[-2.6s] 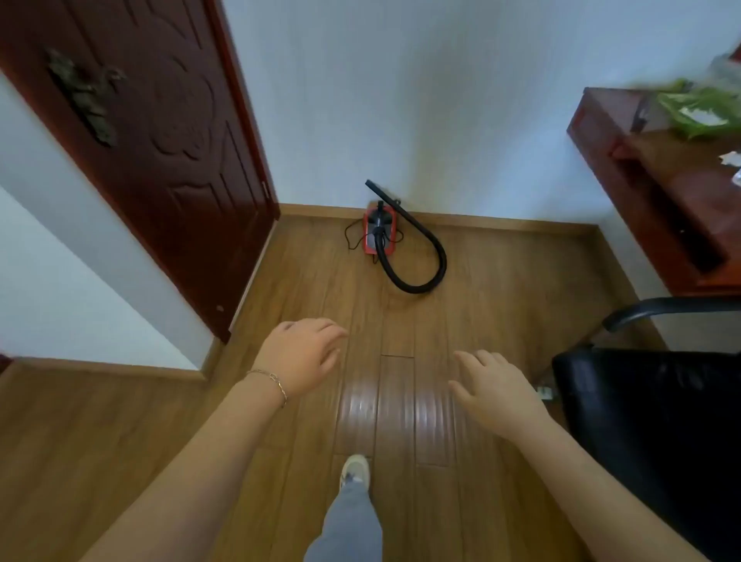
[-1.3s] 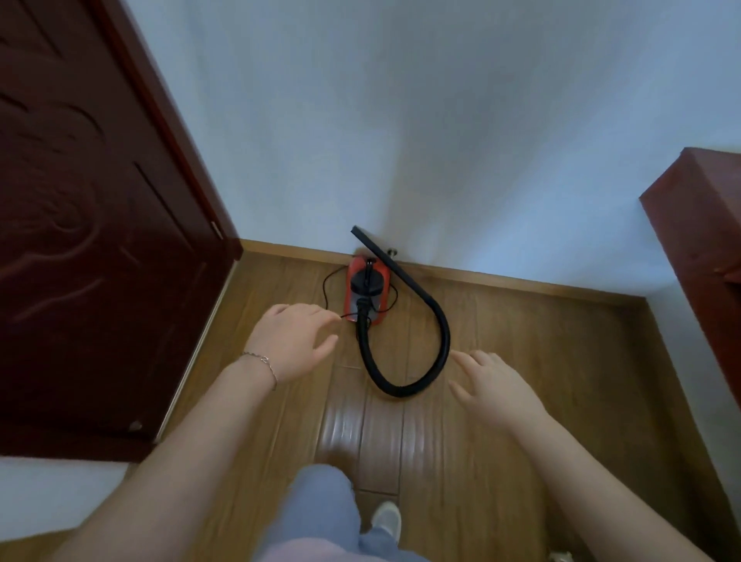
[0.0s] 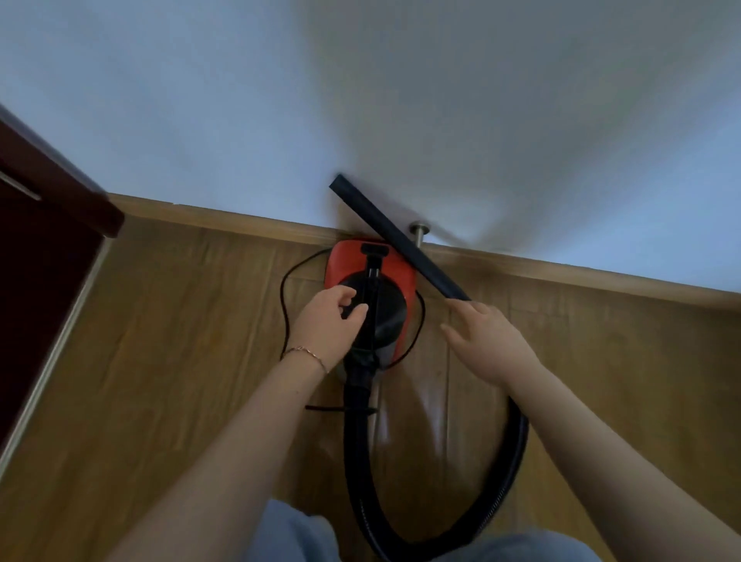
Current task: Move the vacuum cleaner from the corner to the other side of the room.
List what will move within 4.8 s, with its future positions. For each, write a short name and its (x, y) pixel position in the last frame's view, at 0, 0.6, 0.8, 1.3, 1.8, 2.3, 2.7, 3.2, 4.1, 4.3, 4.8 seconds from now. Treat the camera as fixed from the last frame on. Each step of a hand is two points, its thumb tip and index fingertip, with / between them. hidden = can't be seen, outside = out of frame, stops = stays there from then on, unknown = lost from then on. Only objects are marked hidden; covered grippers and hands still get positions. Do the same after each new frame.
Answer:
red and black vacuum cleaner: (373, 304) (372, 298) (372, 299) (371, 300) (370, 301) (369, 303) (366, 315) (316, 289) hidden hidden hidden
black vacuum wand with hose: (402, 241) (389, 228) (388, 227) (375, 228) (339, 220) (360, 230) (364, 186) outside hidden hidden hidden
black power plug with cord: (374, 262) (374, 262) (376, 265) (375, 264) (375, 265) (374, 265) (368, 268) (245, 30) hidden hidden hidden
left hand: (365, 303)/(357, 288) (363, 271)/(370, 295) (367, 268)/(378, 294) (367, 263)/(383, 296) (370, 272)/(382, 297) (368, 276)/(377, 294) (360, 289)/(370, 315) (234, 158)/(308, 294) unknown
right hand: (440, 320)/(444, 291) (419, 282)/(434, 253) (422, 278)/(436, 255) (409, 286)/(418, 268) (387, 286)/(395, 262) (400, 292)/(416, 277) (420, 269)/(426, 241) (420, 78)/outside unknown

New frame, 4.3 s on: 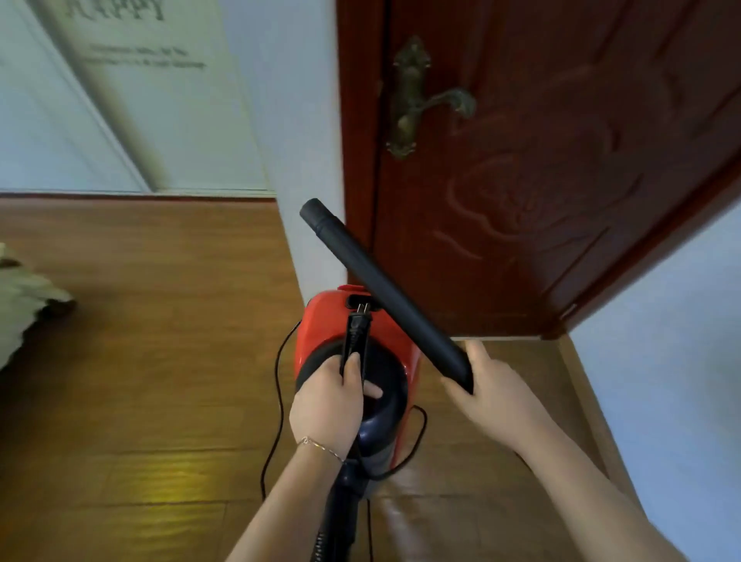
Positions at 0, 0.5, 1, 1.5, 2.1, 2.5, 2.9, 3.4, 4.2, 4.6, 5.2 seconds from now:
red and black vacuum cleaner: (359, 375) (42, 371) outside outside outside outside outside outside outside outside outside
black vacuum wand with hose: (388, 292) (81, 276) outside outside outside outside outside outside outside outside outside
black power plug with cord: (360, 322) (20, 322) outside outside outside outside outside outside outside outside outside
left hand: (349, 349)/(365, 376) (30, 340)/(59, 373) outside outside outside outside outside outside outside outside outside
right hand: (440, 378)/(452, 358) (148, 321)/(159, 292) (57, 246)/(73, 232) (17, 149)/(25, 140) outside outside outside outside outside outside outside

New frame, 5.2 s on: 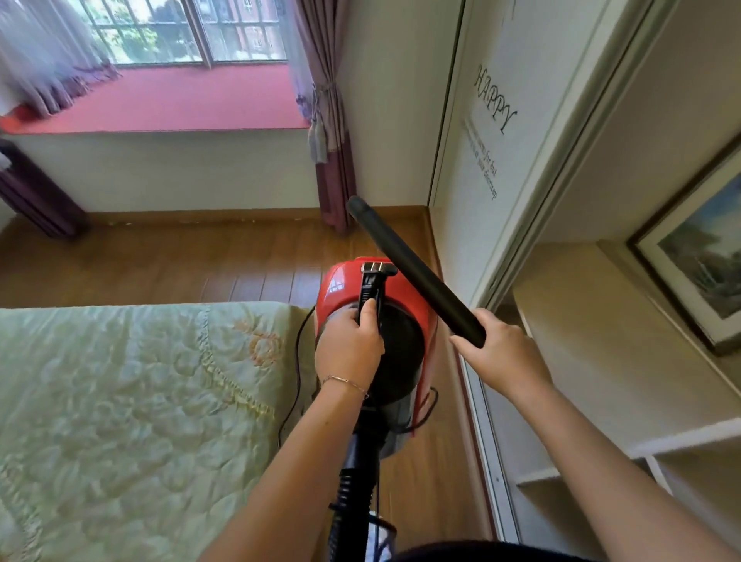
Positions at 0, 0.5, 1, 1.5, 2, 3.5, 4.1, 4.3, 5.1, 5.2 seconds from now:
red and black vacuum cleaner: (377, 343) (362, 226) (340, 150) (271, 113) (219, 104) outside outside outside outside outside
black vacuum wand with hose: (416, 271) (386, 172) (341, 118) (268, 84) (199, 73) outside outside outside outside outside
black power plug with cord: (374, 280) (359, 186) (325, 119) (252, 89) (194, 85) outside outside outside outside outside
left hand: (366, 297)/(377, 331) (354, 196)/(362, 219) (322, 130)/(334, 142) (253, 98)/(269, 107) (196, 92)/(215, 99) outside outside outside outside outside
right hand: (452, 332)/(462, 317) (410, 212)/(417, 208) (371, 144)/(374, 137) (299, 99)/(298, 92) (234, 85)/(230, 82) outside outside outside outside outside

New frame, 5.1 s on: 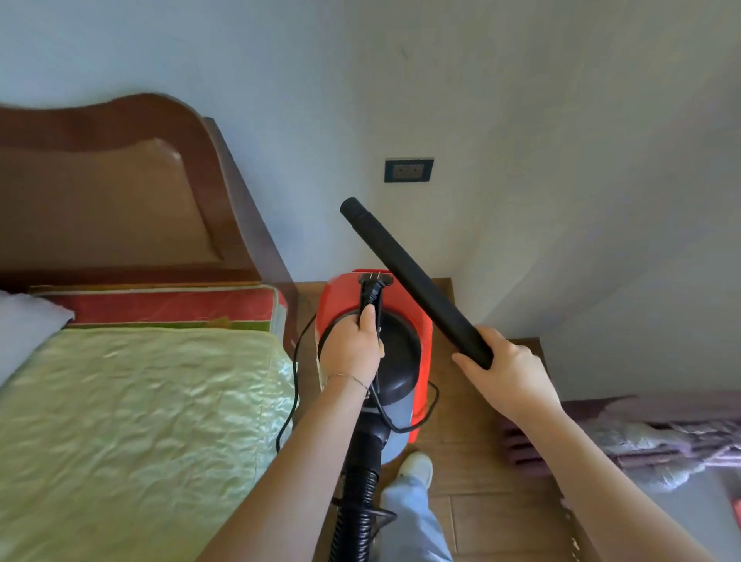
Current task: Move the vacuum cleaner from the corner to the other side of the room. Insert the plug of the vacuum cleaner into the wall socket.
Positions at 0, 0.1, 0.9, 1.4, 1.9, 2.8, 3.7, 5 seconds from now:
red and black vacuum cleaner: (375, 352) (380, 333) (382, 294) (382, 313) (390, 319) (391, 322) stops
black vacuum wand with hose: (417, 282) (416, 268) (403, 275) (399, 296) (407, 298) (409, 296) (417, 298) (418, 321)
black power plug with cord: (372, 289) (376, 274) (379, 268) (382, 293) (391, 298) (393, 302) stops
left hand: (365, 301)/(382, 339) (369, 286)/(385, 321) (374, 276)/(382, 295) (379, 298)/(386, 313) (388, 301)/(393, 317) (390, 307)/(392, 318) (391, 305)/(393, 315) (382, 345)/(380, 335)
right hand: (455, 349)/(467, 323) (452, 332)/(462, 310) (427, 319)/(433, 303) (417, 328)/(420, 316) (423, 326)/(424, 318) (423, 324)/(430, 319) (425, 319)/(434, 306) (403, 356)/(405, 346)

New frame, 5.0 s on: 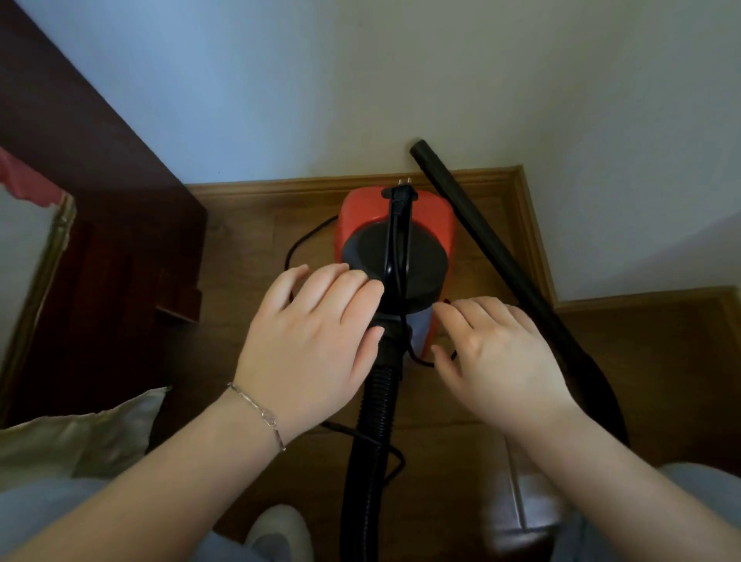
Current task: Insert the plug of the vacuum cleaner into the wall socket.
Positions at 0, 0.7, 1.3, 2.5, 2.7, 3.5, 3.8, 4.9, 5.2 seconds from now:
red and black vacuum cleaner: (396, 262) (396, 262) (396, 262) (395, 265) (393, 267) (366, 309) (364, 320) (358, 282) (380, 274)
black power plug with cord: (403, 196) (403, 196) (406, 198) (488, 227) (461, 245) (453, 277) (449, 298) (461, 248) (454, 205)
left hand: (371, 323)/(365, 287) (394, 306)/(386, 289) (437, 275)/(423, 262) (414, 241)/(393, 231) (415, 240)/(387, 241) (372, 269)/(361, 268) (370, 286)/(360, 286) (360, 235)/(342, 238) (388, 232)/(367, 233)
right hand: (440, 351)/(442, 318) (401, 344)/(404, 332) (422, 311)/(416, 329) (498, 270)/(494, 295) (473, 278)/(473, 307) (457, 301)/(448, 304) (446, 308)/(444, 300) (477, 274)/(470, 270) (475, 238)/(466, 232)

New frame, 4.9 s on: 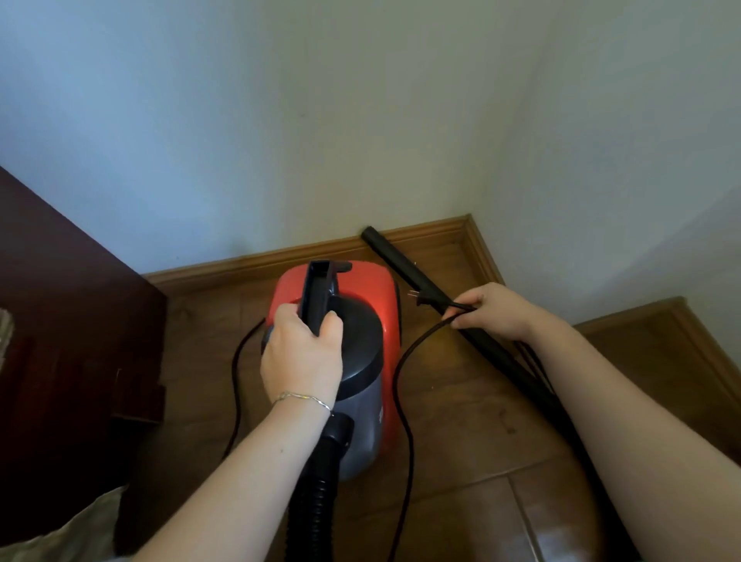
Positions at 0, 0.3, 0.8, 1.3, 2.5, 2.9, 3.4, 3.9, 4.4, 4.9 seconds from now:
red and black vacuum cleaner: (333, 348) (355, 335) (362, 333) (348, 330) stops
black power plug with cord: (430, 300) (415, 262) (409, 224) (436, 1) hidden outside outside outside outside outside
left hand: (328, 307)/(310, 311) (355, 299)/(334, 302) (385, 285)/(361, 255) (526, 286)/(564, 303) unknown
right hand: (449, 325)/(442, 322) (440, 293)/(430, 288) (434, 270)/(422, 268) (468, 35)/(447, 80) unknown

